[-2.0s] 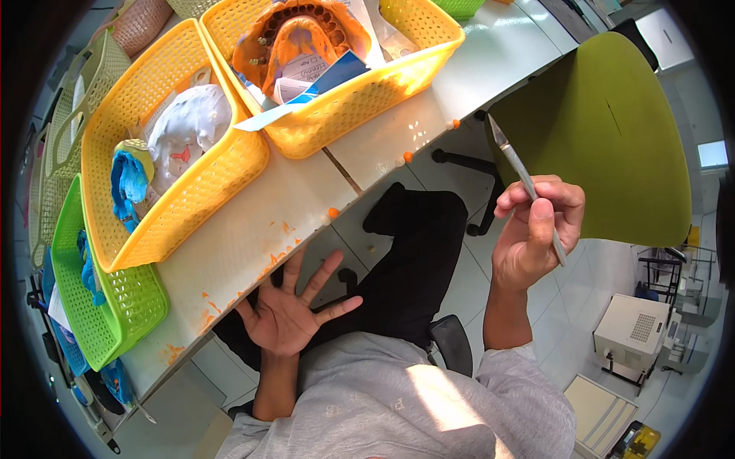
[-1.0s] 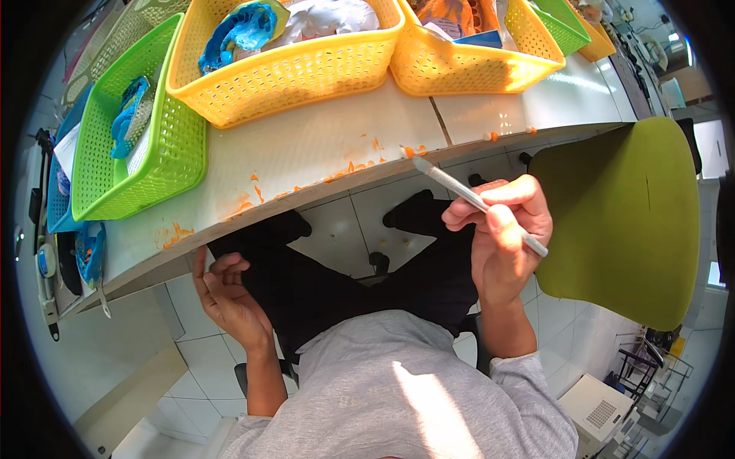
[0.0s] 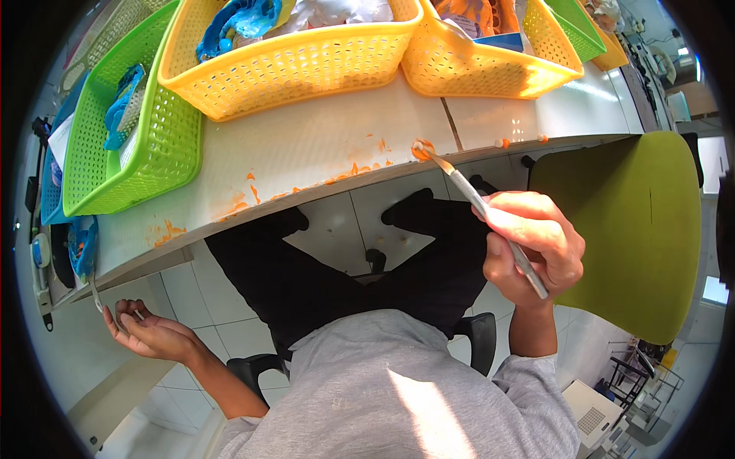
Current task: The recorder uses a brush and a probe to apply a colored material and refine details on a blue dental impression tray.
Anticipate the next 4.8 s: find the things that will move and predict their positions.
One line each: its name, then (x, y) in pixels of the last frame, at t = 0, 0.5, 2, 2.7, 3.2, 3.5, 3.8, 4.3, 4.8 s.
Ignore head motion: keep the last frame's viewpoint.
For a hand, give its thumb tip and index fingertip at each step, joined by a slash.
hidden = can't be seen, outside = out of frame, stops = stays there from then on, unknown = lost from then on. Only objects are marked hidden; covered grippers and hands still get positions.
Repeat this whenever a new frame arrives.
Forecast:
silver metal scalpel: (485, 215) (469, 217) (485, 205) (486, 211) (473, 207) (483, 203) (487, 201) (484, 206) (487, 210)
blue dental impression tray: (83, 247) (83, 247) (83, 247) (83, 247) (83, 247) (83, 247) (82, 251) (74, 264) (102, 359)
left hand: (120, 318)/(107, 307) (139, 306)/(122, 295) (82, 284)/(55, 289) (79, 278)/(51, 280) (85, 274)/(51, 276) (87, 280)/(57, 287) (86, 284)/(82, 286) (83, 303)/(83, 286) (131, 377)/(111, 329)
right hand: (486, 223)/(500, 213) (467, 228)/(474, 223) (487, 212)/(498, 202) (481, 220)/(491, 214) (477, 217)/(484, 213) (483, 214)/(496, 207) (488, 210)/(499, 198) (479, 213)/(485, 207) (483, 220)/(498, 215)

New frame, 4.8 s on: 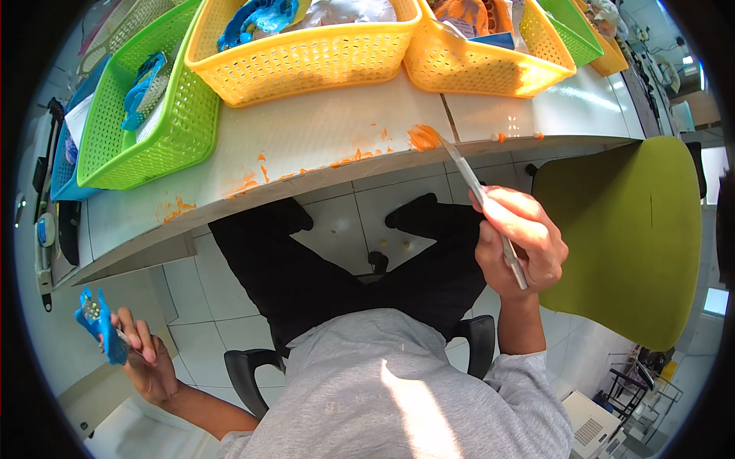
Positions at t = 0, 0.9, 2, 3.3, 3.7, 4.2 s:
silver metal scalpel: (483, 203) (467, 187) (483, 197) (490, 205) (495, 202) (486, 202)
blue dental impression tray: (100, 325) (240, 315) (310, 282) (357, 266) (356, 263) (354, 260)
left hand: (127, 356)/(112, 308) (241, 338)/(226, 295) (314, 306)/(310, 264) (318, 274)/(357, 254) (319, 269)/(355, 250) (316, 267)/(353, 248)
right hand: (481, 213)/(494, 207) (490, 204)/(479, 182) (484, 210)/(493, 195) (486, 212)/(492, 198) (494, 209)/(496, 191) (479, 213)/(490, 193)

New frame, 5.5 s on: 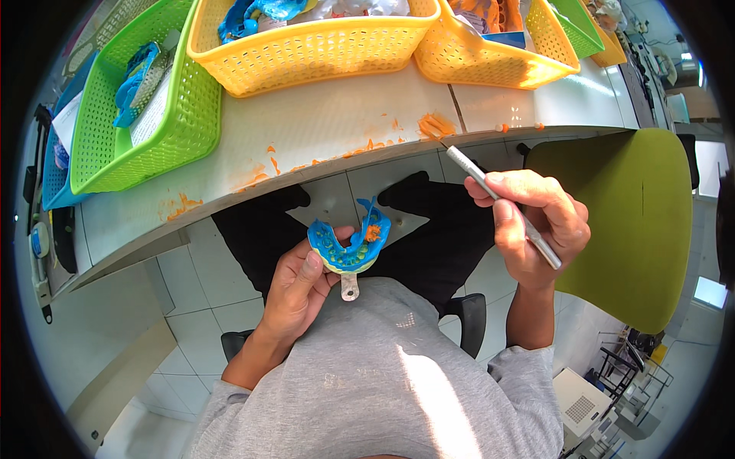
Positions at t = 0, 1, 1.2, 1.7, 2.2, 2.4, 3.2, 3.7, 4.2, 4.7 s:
silver metal scalpel: (496, 196) (444, 200) (468, 224) (483, 204) (490, 199) (461, 203) (482, 197) (487, 195) (441, 191) (492, 201)
blue dental impression tray: (349, 243) (338, 243) (339, 241) (339, 240) (336, 237) (337, 238) (332, 237) stops
left hand: (313, 252)/(347, 231) (298, 255)/(326, 225) (304, 257)/(330, 225) (307, 261)/(330, 225) (304, 255)/(326, 222) (304, 256)/(326, 223) (298, 253)/(324, 222) stops
right hand: (493, 197)/(497, 178) (436, 214)/(449, 199) (468, 237)/(480, 222) (498, 210)/(494, 201) (491, 209)/(496, 183) (467, 214)/(470, 195) (487, 208)/(486, 186) (507, 197)/(494, 178) (429, 208)/(446, 189) (508, 216)/(508, 203)

